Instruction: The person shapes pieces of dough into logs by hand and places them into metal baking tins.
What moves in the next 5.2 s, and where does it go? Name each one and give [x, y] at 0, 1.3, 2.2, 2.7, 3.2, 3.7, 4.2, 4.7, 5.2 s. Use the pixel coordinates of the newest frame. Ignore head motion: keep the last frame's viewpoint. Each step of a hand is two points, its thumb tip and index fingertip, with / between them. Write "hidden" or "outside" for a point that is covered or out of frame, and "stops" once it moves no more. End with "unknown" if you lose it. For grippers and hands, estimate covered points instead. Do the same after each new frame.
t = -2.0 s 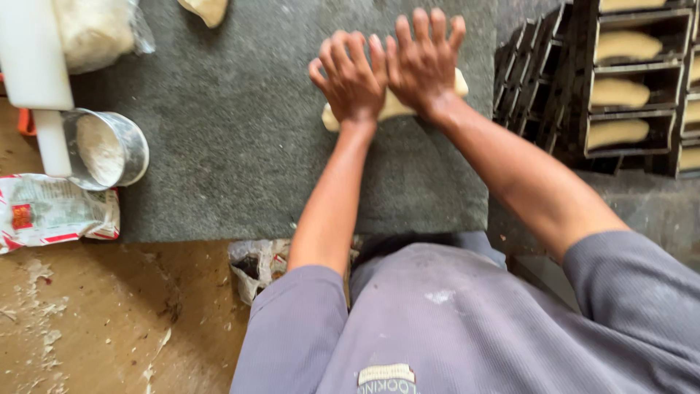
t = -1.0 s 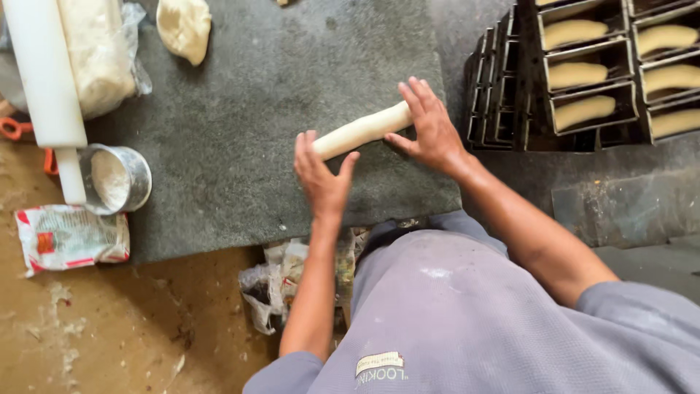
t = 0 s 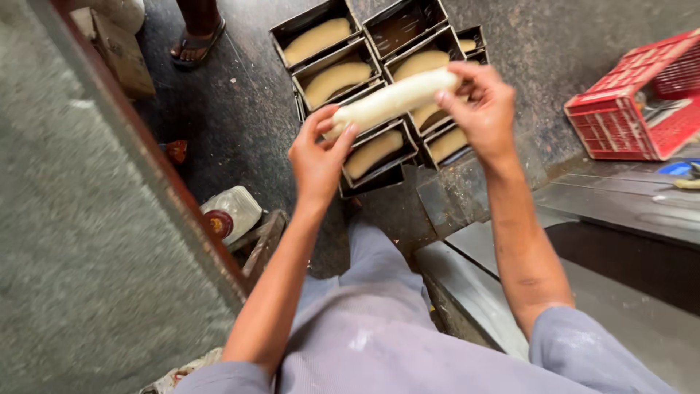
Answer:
long dough log: [396, 98] [362, 38] [463, 39] [471, 38] stops
four-compartment metal baking tin: [429, 74] [397, 99] [484, 109] [471, 98] stops
four-compartment metal baking tin: [341, 96] [341, 96] [341, 96] [341, 96] [341, 96] [335, 131] [322, 146] [402, 117] [461, 97]
left hand: [351, 127]/[334, 107] [323, 39]/[318, 34] [407, 48]/[412, 32] [402, 62]/[407, 35] [264, 63]/[260, 43] [241, 55]/[235, 42] [216, 100]/[203, 84] [335, 44]/[327, 32] [415, 24]/[415, 11]
right hand: [436, 93]/[446, 65] [439, 187]/[439, 196] [511, 188]/[506, 196] [451, 184]/[456, 191] [395, 227]/[392, 235] [361, 242]/[354, 248] [358, 213]/[360, 232] [428, 195]/[428, 218] [479, 159]/[472, 170]

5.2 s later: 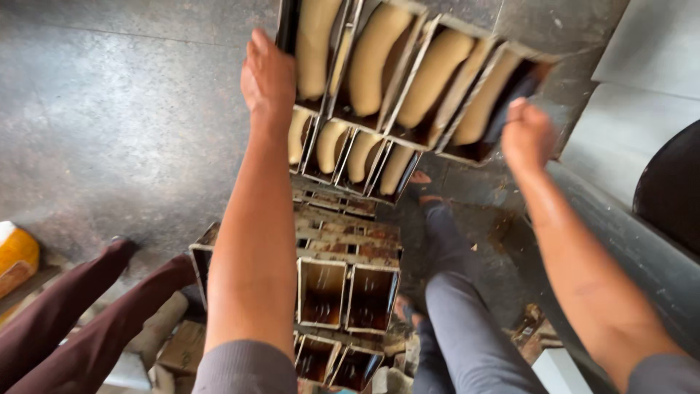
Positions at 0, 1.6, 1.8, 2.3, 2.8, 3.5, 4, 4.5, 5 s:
right hand: [512, 102]/[512, 120] [404, 268]/[401, 233] [363, 393]/[354, 351] outside outside outside outside outside outside

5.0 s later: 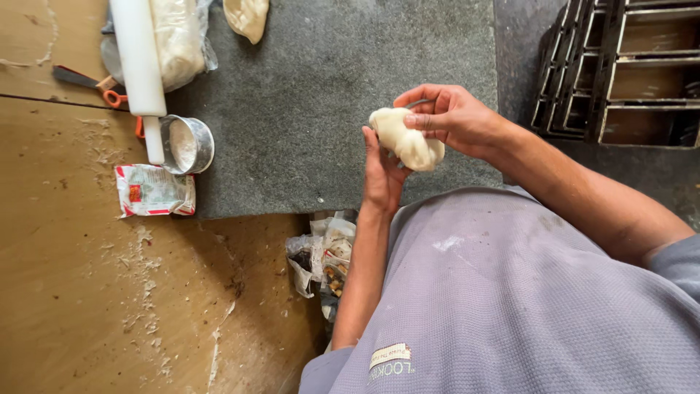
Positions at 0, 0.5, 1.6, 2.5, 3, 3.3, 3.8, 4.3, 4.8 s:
folded piece of dough: [407, 139] [399, 143] [308, 135] [368, 43] [340, 71] [347, 123] [350, 148] [355, 146] [360, 144]
left hand: [366, 133]/[395, 121] [346, 128]/[357, 116] [307, 113]/[314, 113] [304, 142]/[284, 140] [305, 141]/[287, 140] [310, 120]/[303, 122] [382, 133]/[365, 108] [370, 113]/[342, 94] [345, 156]/[323, 162]
right hand: [409, 122]/[395, 109] [434, 145]/[419, 103] [346, 155]/[363, 98] [368, 118]/[377, 104] [337, 47]/[349, 43] [348, 67]/[362, 73] [378, 133]/[377, 106] [369, 118]/[375, 88] [414, 113]/[427, 100]

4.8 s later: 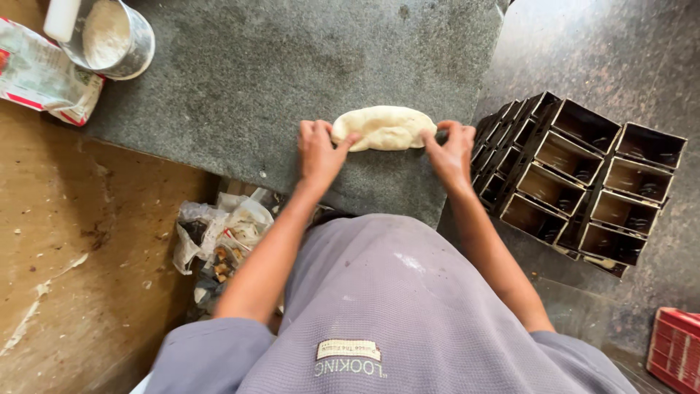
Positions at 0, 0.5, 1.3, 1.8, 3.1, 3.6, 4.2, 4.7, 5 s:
left hand: [353, 133]/[328, 128] [328, 125]/[313, 121] [332, 125]/[318, 124] [337, 121]/[324, 122] [336, 119]/[327, 118] [341, 118]/[330, 113] [313, 114]/[310, 109] [340, 126]/[335, 113] [396, 165]/[387, 131]
right hand: [431, 128]/[446, 122] [435, 130]/[443, 125] [413, 135]/[417, 132] [513, 188]/[519, 183] [436, 129]/[447, 129] [412, 119]/[428, 110] [443, 119]/[459, 101] [436, 133]/[443, 120] [407, 142]/[409, 122]

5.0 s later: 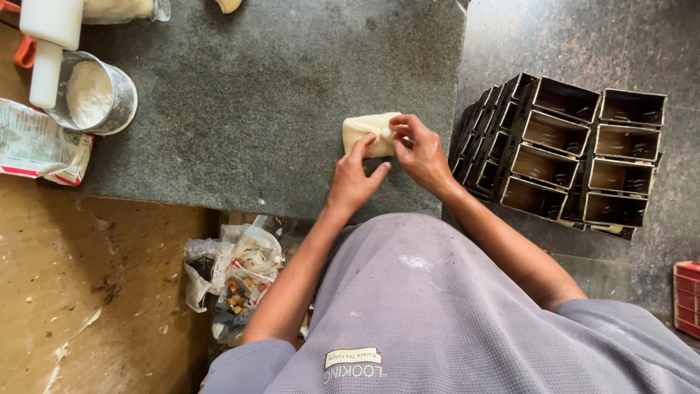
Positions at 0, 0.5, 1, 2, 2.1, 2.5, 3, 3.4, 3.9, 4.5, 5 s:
left hand: [389, 163]/[374, 133] [377, 163]/[367, 128] [378, 157]/[366, 126] [375, 156]/[364, 125] [375, 156]/[364, 126] [375, 155]/[366, 127] [376, 154]/[366, 127] [364, 107]/[359, 101] [369, 107]/[364, 95] [373, 109]/[368, 99] [368, 98]/[360, 83]
right hand: [395, 139]/[393, 120] [384, 135]/[380, 123] [388, 134]/[384, 121] [390, 138]/[386, 124] [391, 138]/[385, 125] [392, 138]/[388, 127] [394, 145]/[385, 132] [416, 101]/[412, 99] [370, 106]/[369, 99] [364, 106]/[365, 90] [370, 101]/[378, 91]

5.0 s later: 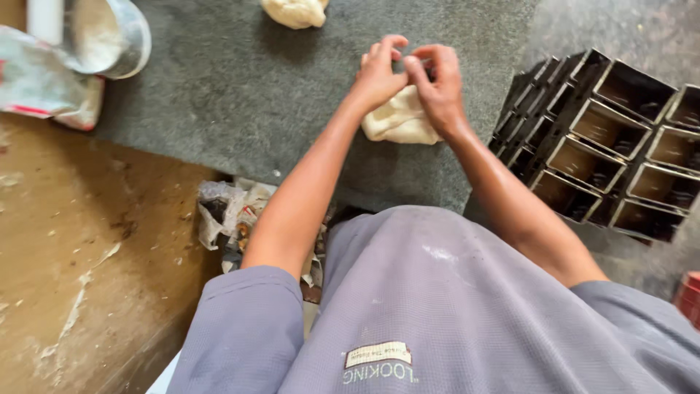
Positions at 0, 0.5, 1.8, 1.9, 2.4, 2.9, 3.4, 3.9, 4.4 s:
folded piece of dough: [401, 116] [379, 104] [396, 109] [396, 109] [398, 104] [408, 90] stops
left hand: [402, 65]/[395, 46] [288, 116]/[273, 107] [297, 116]/[281, 107] [329, 110]/[317, 96] [401, 115]/[400, 100] [406, 133]/[406, 116] [406, 137]/[406, 106] [407, 130]/[407, 103] [407, 125]/[406, 105]
right hand: [404, 71]/[414, 60] [383, 116]/[382, 109] [508, 134]/[502, 133] [505, 111]/[498, 110] [408, 104]/[408, 99] [413, 126]/[411, 106] [416, 120]/[412, 101] stops

